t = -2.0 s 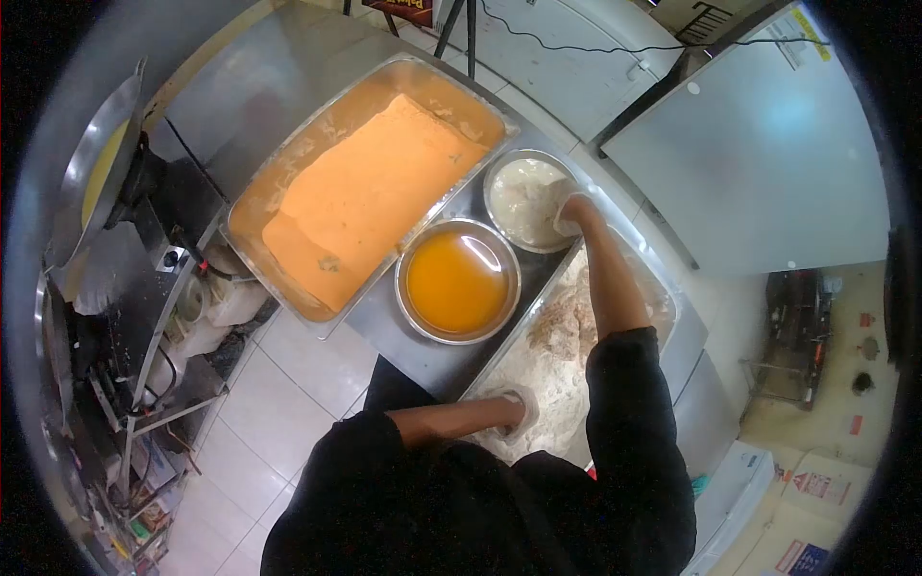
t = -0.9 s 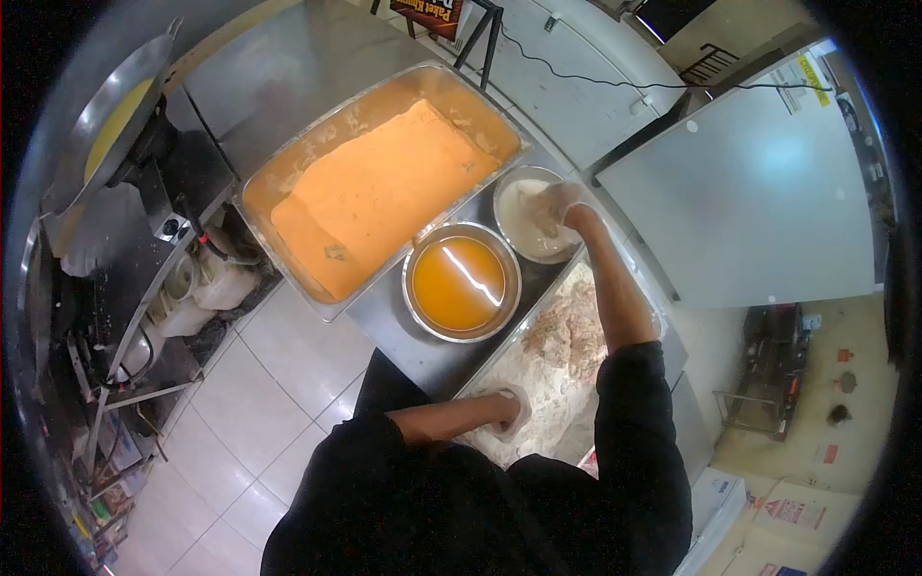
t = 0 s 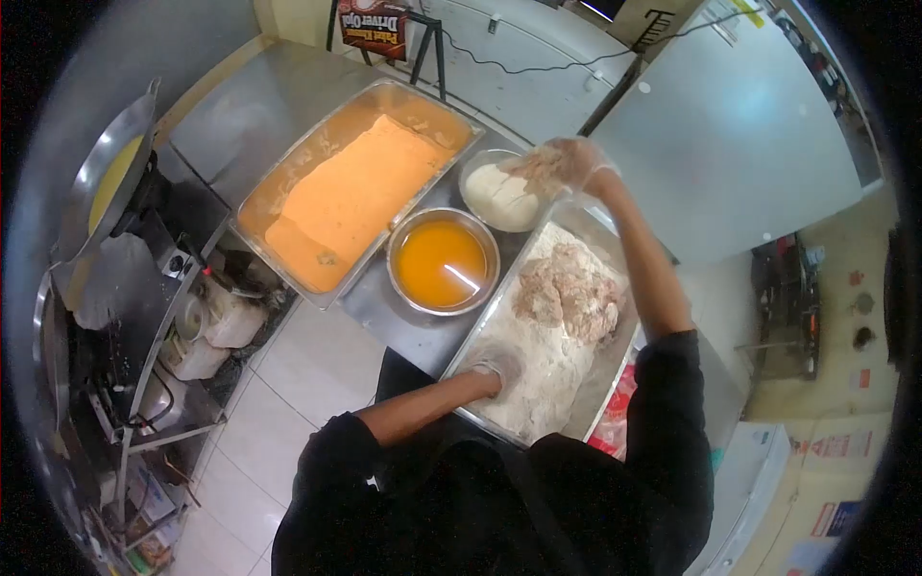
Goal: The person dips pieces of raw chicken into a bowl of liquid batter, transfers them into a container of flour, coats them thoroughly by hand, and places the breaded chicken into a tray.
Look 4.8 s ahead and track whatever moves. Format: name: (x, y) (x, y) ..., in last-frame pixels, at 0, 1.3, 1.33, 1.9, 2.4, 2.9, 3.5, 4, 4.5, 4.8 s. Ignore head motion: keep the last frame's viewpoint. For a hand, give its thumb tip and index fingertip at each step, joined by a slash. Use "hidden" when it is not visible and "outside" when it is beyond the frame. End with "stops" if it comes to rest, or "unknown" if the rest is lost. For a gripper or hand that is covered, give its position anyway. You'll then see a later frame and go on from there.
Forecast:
handful of raw chicken pieces: hidden hidden hidden hidden (575, 373) (544, 391) (576, 390) (555, 398) stops
left hand: (505, 384)/(506, 371) (547, 399)/(555, 385) (550, 397)/(556, 384) (496, 393)/(504, 364) (533, 381)/(540, 342) (516, 357)/(518, 338) (536, 385)/(538, 363) (544, 392)/(550, 371) (523, 390)/(522, 365) (516, 401)/(509, 383)
right hand: (554, 172)/(552, 150) (567, 346)/(592, 329) (563, 346)/(586, 327) (521, 416)/(528, 406) (577, 389)/(572, 384) (550, 400)/(563, 389) (571, 399)/(583, 382) (553, 410)/(566, 378) (551, 405)/(555, 390) (558, 403)/(568, 378)

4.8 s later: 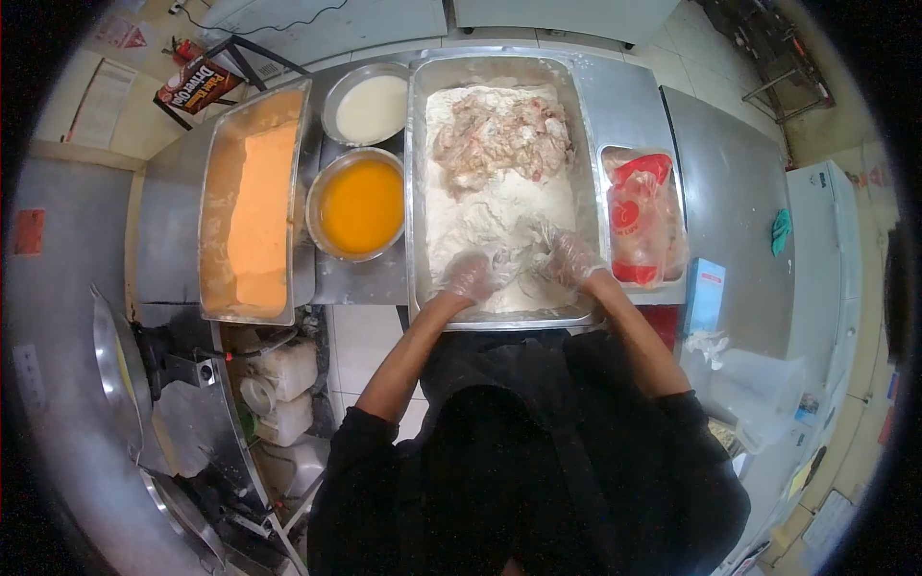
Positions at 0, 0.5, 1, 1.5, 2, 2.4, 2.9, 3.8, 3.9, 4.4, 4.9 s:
handful of raw chicken pieces: (534, 256) (529, 273) (554, 259) (558, 234) (508, 181) (327, 103) (328, 108) (310, 136) (315, 134) (319, 124) (323, 117)
left hand: (503, 281)/(489, 267) (513, 266)/(521, 259) (502, 239)/(490, 225) (497, 254)/(482, 242) (509, 237)/(507, 227) (490, 225)/(486, 216) (485, 220)/(484, 220) (484, 235)/(488, 230) (473, 236)/(479, 231) (479, 238)/(483, 237) (487, 234)/(492, 238)
right hand: (541, 258)/(536, 227) (531, 284)/(525, 246) (551, 261)/(548, 249) (573, 224)/(563, 206) (550, 178)/(543, 159) (421, 83)/(408, 63) (366, 85)/(362, 76) (351, 134)/(355, 129) (356, 133)/(357, 127) (363, 95)/(357, 91) (366, 101)/(365, 94)

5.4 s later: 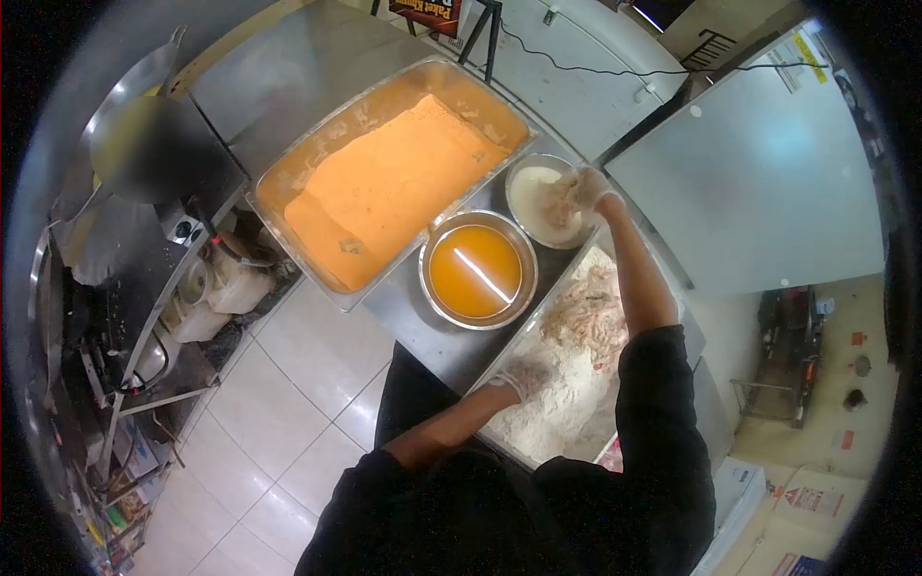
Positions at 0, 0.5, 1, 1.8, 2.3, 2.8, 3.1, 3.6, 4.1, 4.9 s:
handful of raw chicken pieces: (562, 202) (605, 219) (654, 235) (693, 433) stops
handful of raw chicken pieces: hidden hidden hidden (586, 379) (585, 408) (578, 423) stops
left hand: (547, 377)/(541, 377) (540, 379)/(536, 372) (532, 372)/(532, 366) (571, 388)/(570, 380) (561, 397)/(559, 386) (582, 387)/(579, 382) (601, 380)/(602, 378) (591, 371)/(600, 369) (610, 388)/(607, 390) (613, 385)/(616, 385)
right hand: (570, 194)/(568, 186) (607, 183)/(613, 176) (663, 198)/(665, 185) (600, 402)/(610, 373) (578, 422)/(587, 405) (576, 436)/(584, 423) (576, 439)/(582, 425) (577, 439)/(584, 423) (573, 434)/(579, 421) (582, 437)/(582, 434)

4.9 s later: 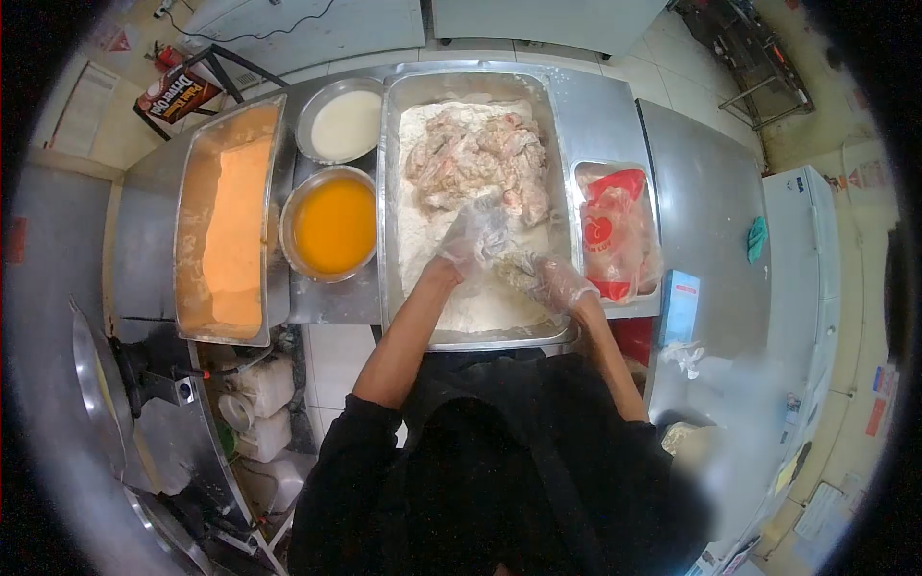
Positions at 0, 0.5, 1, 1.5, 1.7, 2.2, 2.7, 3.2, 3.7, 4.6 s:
handful of raw chicken pieces: (514, 269) (522, 275) (512, 282) hidden hidden hidden hidden (506, 170) (324, 116) (340, 106)
left hand: (492, 206)/(499, 202) (544, 220)/(552, 212) (624, 223)/(619, 222) (641, 222)/(646, 224) (654, 247)/(655, 247) (625, 249)/(617, 244) (601, 223)/(592, 212) (472, 271)/(457, 278) (452, 257)/(449, 255) (454, 260)/(449, 258)
right hand: (534, 274)/(536, 270) (530, 280)/(532, 271) (515, 284)/(515, 274) (517, 287)/(519, 287) (512, 287)/(513, 282) (508, 290)/(502, 273) (516, 289)/(514, 285) (525, 190)/(515, 176) (330, 119)/(325, 107) (343, 101)/(338, 83)

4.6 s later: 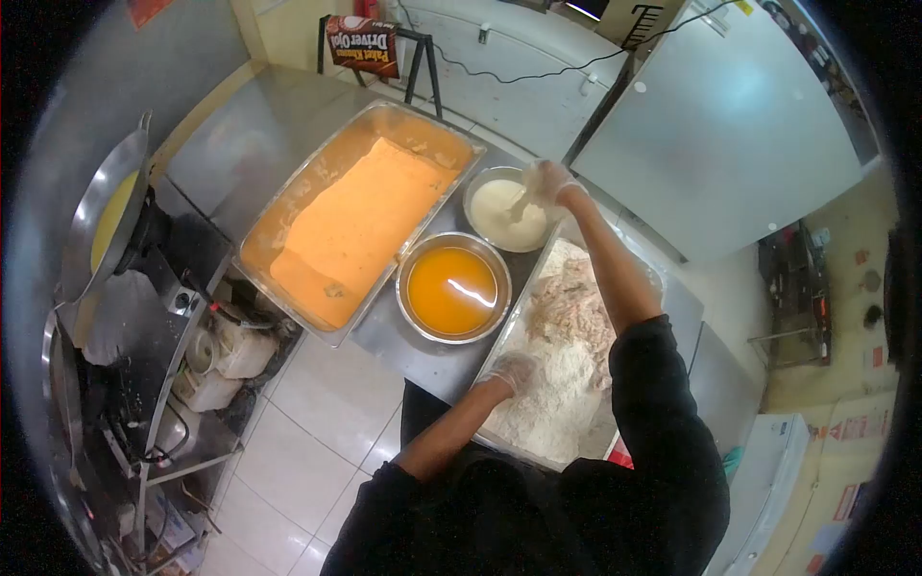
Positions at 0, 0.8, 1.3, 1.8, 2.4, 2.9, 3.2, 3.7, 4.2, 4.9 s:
handful of raw chicken pieces: (524, 199) (655, 298) hidden hidden hidden hidden hidden hidden hidden hidden
left hand: (528, 380)/(522, 375) (548, 390)/(541, 373) (527, 398)/(524, 382) (509, 428)/(499, 416) (574, 357)/(573, 345) (521, 369)/(521, 354) (516, 404)/(517, 393) (527, 415)/(520, 409) (576, 315)/(580, 310) (502, 400)/(500, 397)
right hand: (531, 197)/(534, 179) (659, 339)/(668, 295) (558, 406)/(568, 382) (552, 440)/(560, 431) (623, 355)/(612, 342) (532, 370)/(563, 362) (552, 426)/(553, 409) (548, 412)/(540, 403) (663, 356)/(649, 340) (540, 416)/(542, 403)

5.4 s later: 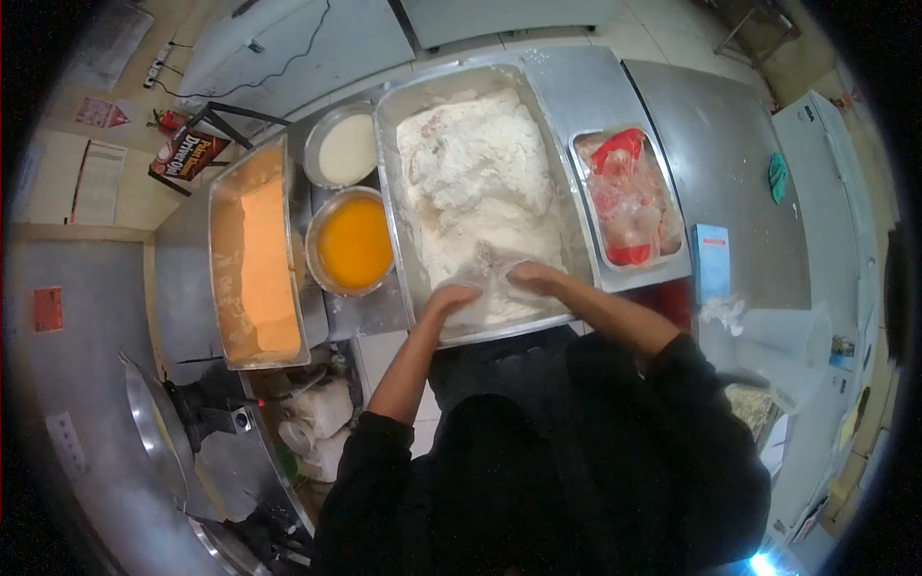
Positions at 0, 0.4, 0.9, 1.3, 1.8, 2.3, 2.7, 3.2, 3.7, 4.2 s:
pile of battered chicken pieces: (478, 164) (478, 164) (462, 168) (485, 207) (484, 198) (498, 208) (486, 198) (483, 207) (483, 177) (473, 174)
left hand: (480, 289)/(482, 281) (405, 172)/(421, 167) (420, 160)/(414, 159) (437, 223)/(438, 224) (444, 193)/(460, 192) (439, 219)/(438, 210) (440, 188)/(445, 181) (465, 241)/(462, 232) (435, 173)/(435, 164) (472, 268)/(470, 261)
right hand: (501, 274)/(490, 273) (458, 138)/(445, 135) (449, 120)/(456, 114) (450, 178)/(448, 154) (471, 131)/(474, 134) (467, 110)/(475, 113) (489, 149)/(487, 153) (504, 195)/(514, 187) (511, 117)/(501, 132) (505, 234)/(528, 224)

